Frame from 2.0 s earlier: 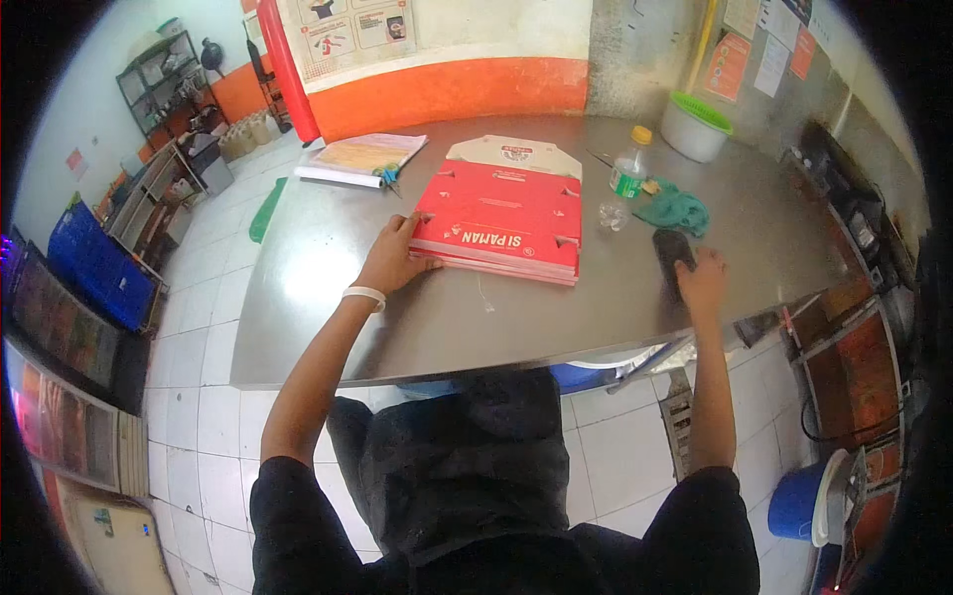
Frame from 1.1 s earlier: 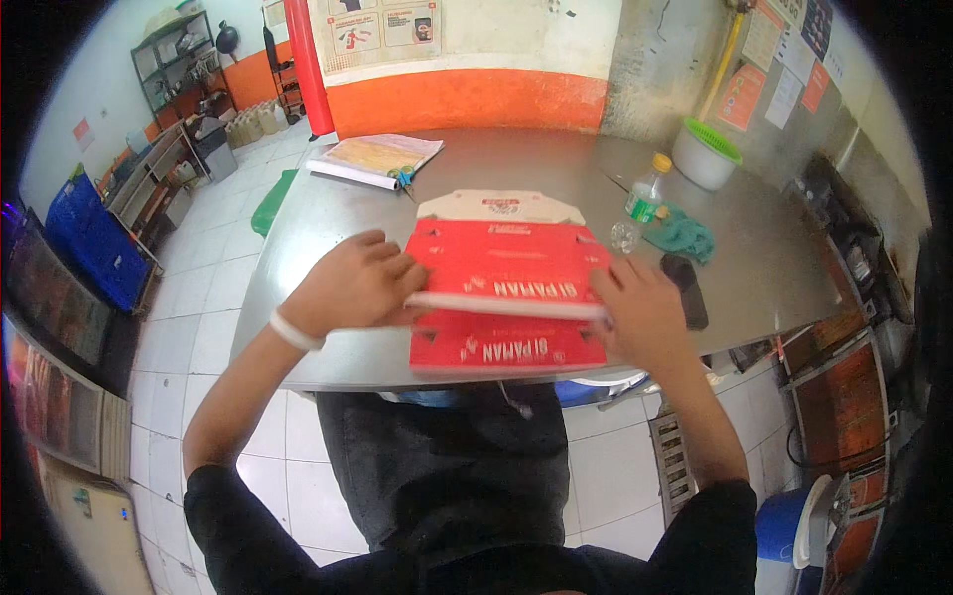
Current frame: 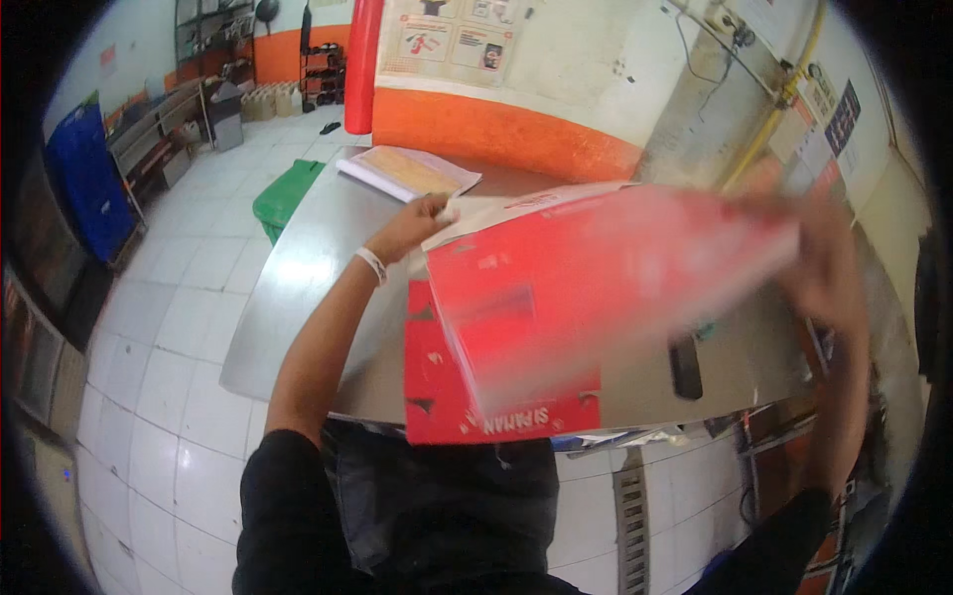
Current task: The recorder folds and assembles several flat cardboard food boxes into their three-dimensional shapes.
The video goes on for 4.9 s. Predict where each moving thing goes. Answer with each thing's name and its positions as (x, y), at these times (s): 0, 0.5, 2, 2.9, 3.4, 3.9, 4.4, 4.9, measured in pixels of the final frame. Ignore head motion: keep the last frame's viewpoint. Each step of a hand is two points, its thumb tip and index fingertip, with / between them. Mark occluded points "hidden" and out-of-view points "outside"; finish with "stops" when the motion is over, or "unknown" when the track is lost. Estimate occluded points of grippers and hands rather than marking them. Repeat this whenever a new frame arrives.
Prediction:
stack of flat red box blanks: (596, 275) (521, 372) stops
left hand: (463, 220)/(469, 213) (453, 225)/(448, 212) (473, 261)/(468, 262) (480, 274)/(458, 265) (480, 269)/(468, 261) (473, 273)/(452, 256) (487, 275)/(466, 261) (483, 284)/(459, 256)
right hand: (755, 254)/(745, 211) (621, 449)/(608, 425) (608, 422)/(611, 394) (609, 422)/(610, 386) (609, 419)/(606, 387) (601, 422)/(603, 386) (594, 424)/(601, 387) (592, 422)/(600, 385)

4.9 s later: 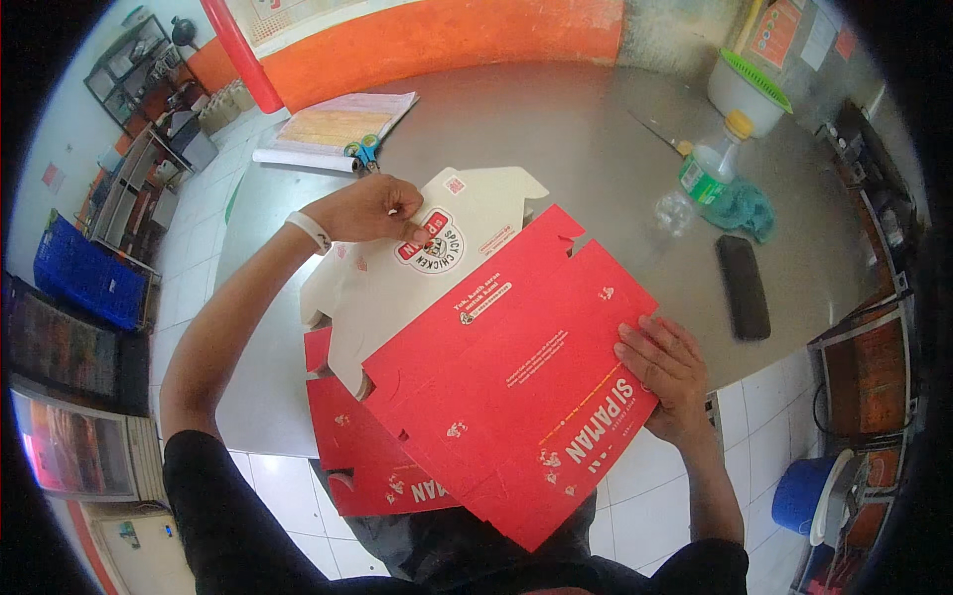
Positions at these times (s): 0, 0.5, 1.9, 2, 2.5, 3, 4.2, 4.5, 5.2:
stack of flat red box blanks: (503, 353) (504, 358) (498, 356) (501, 355) (514, 330) (505, 293) (457, 183) stops
stack of flat red box blanks: (354, 431) (354, 431) (354, 431) (354, 431) (333, 365) (328, 373) (299, 375) (262, 401) (188, 427)
left hand: (427, 243)/(385, 218) (421, 245)/(384, 225) (370, 220)/(352, 231) (376, 209)/(359, 217) (275, 209)/(274, 219) (257, 266)/(250, 271) (213, 262)/(225, 271) (201, 266)/(208, 276) (237, 258)/(213, 279)
right hand: (615, 395)/(617, 350) (612, 393)/(616, 351) (621, 377)/(620, 336) (621, 378)/(620, 338) (625, 371)/(627, 324) (629, 342)/(619, 295) (402, 480)/(352, 436) (409, 471)/(375, 438) (367, 439)/(366, 401)

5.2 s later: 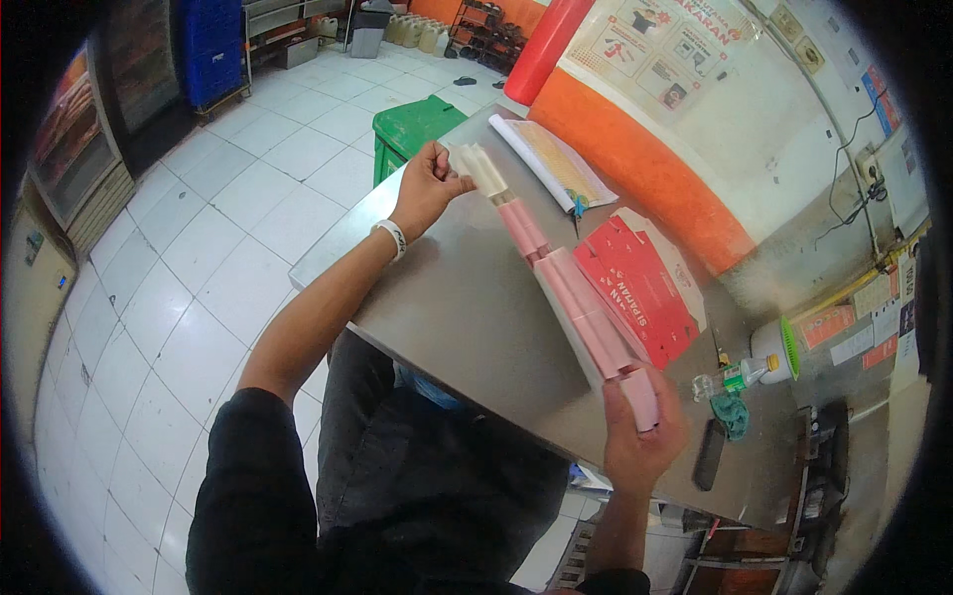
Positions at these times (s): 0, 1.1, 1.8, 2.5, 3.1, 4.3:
stack of flat red box blanks: (558, 283) (530, 287) (511, 289) (512, 295) (581, 267) (542, 269)
left hand: (478, 181)/(441, 169) (452, 192)/(451, 192) (434, 216)/(443, 207) (455, 211)/(468, 210) (490, 194)/(479, 192) (478, 210)/(482, 182)
right hand: (614, 382)/(634, 362) (530, 387)/(557, 356) (506, 384)/(534, 354) (490, 381)/(509, 355) (626, 353)/(643, 336) (591, 347)/(610, 325)

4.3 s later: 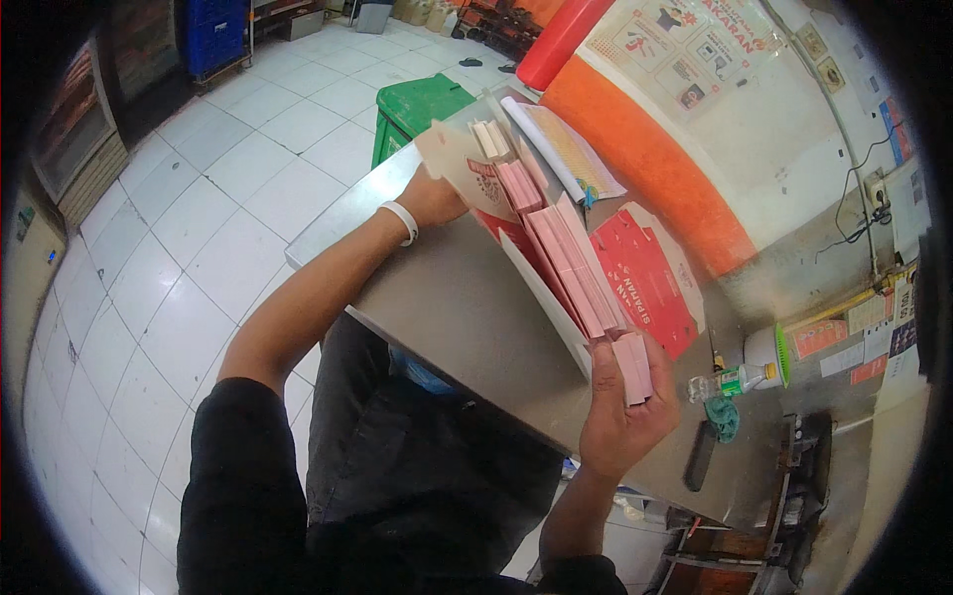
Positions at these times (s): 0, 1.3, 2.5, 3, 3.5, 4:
stack of flat red box blanks: (558, 260) (584, 258) (545, 254) (592, 267) (514, 309) (512, 318)
thin clear plastic strip: hidden (559, 393) hidden (474, 422) (497, 456) (527, 466)
left hand: (484, 193)/(490, 164) (506, 187)/(481, 168) (475, 198)/(458, 206) (451, 431)/(461, 422) (473, 463)/(470, 458) (481, 487)/(496, 474)
right hand: (606, 347)/(625, 324) (628, 344)/(645, 327) (610, 342)/(631, 319) (669, 352)/(681, 332) (503, 422)/(527, 387) (499, 481)/(512, 461)

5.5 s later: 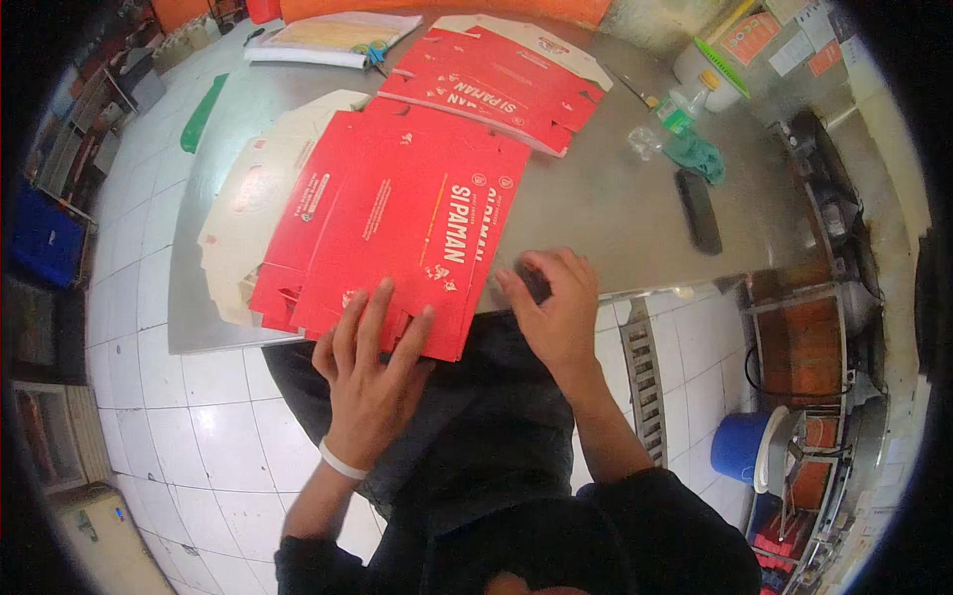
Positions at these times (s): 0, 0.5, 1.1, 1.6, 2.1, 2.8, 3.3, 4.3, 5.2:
stack of flat red box blanks: (372, 220) (368, 209) (360, 194) (365, 232) (377, 233) stops
thin clear plastic strip: hidden hidden (515, 307) (510, 317) (509, 331) (504, 310) (508, 308) hidden hidden
left hand: (411, 360)/(415, 312) (387, 319)/(407, 280) (350, 297)/(377, 249) (374, 365)/(390, 324) (469, 391)/(481, 327) (464, 373)/(478, 339) unknown
right hand: (516, 270)/(529, 264) (502, 278)/(505, 271) (539, 326)/(541, 327) (535, 315)/(532, 324) (540, 330)/(532, 329) (523, 293)/(514, 299) (535, 283)/(525, 292) (495, 333)/(494, 333) (456, 341)/(451, 315)

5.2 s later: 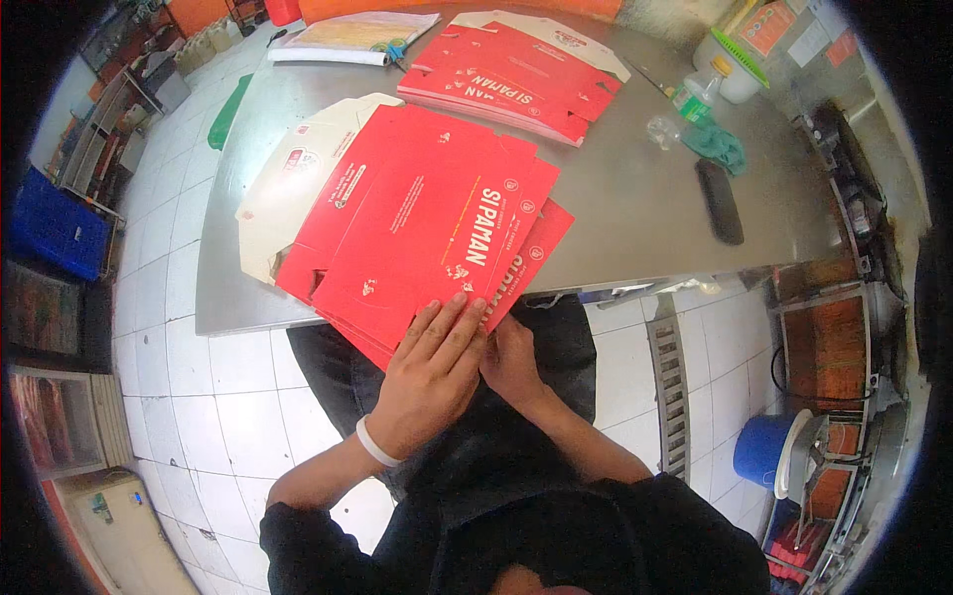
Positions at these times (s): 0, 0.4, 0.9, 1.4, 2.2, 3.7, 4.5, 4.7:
stack of flat red box blanks: (402, 220) (406, 214) (400, 223) (401, 226) (405, 228) (398, 229) (386, 197) (338, 136)
left hand: (465, 363)/(481, 328) (461, 372)/(480, 339) (427, 392)/(435, 372) (430, 395)/(423, 358) (420, 383)/(403, 352) (362, 340)/(318, 311) (351, 333)/(301, 314) (293, 328)/(255, 297)
right hand: (480, 326)/(475, 299) (469, 351)/(463, 332) (569, 317)/(563, 310) (646, 290)/(646, 283) (670, 269)/(672, 261) (498, 145)/(510, 137) (495, 169)/(484, 129) (527, 142)/(520, 92)

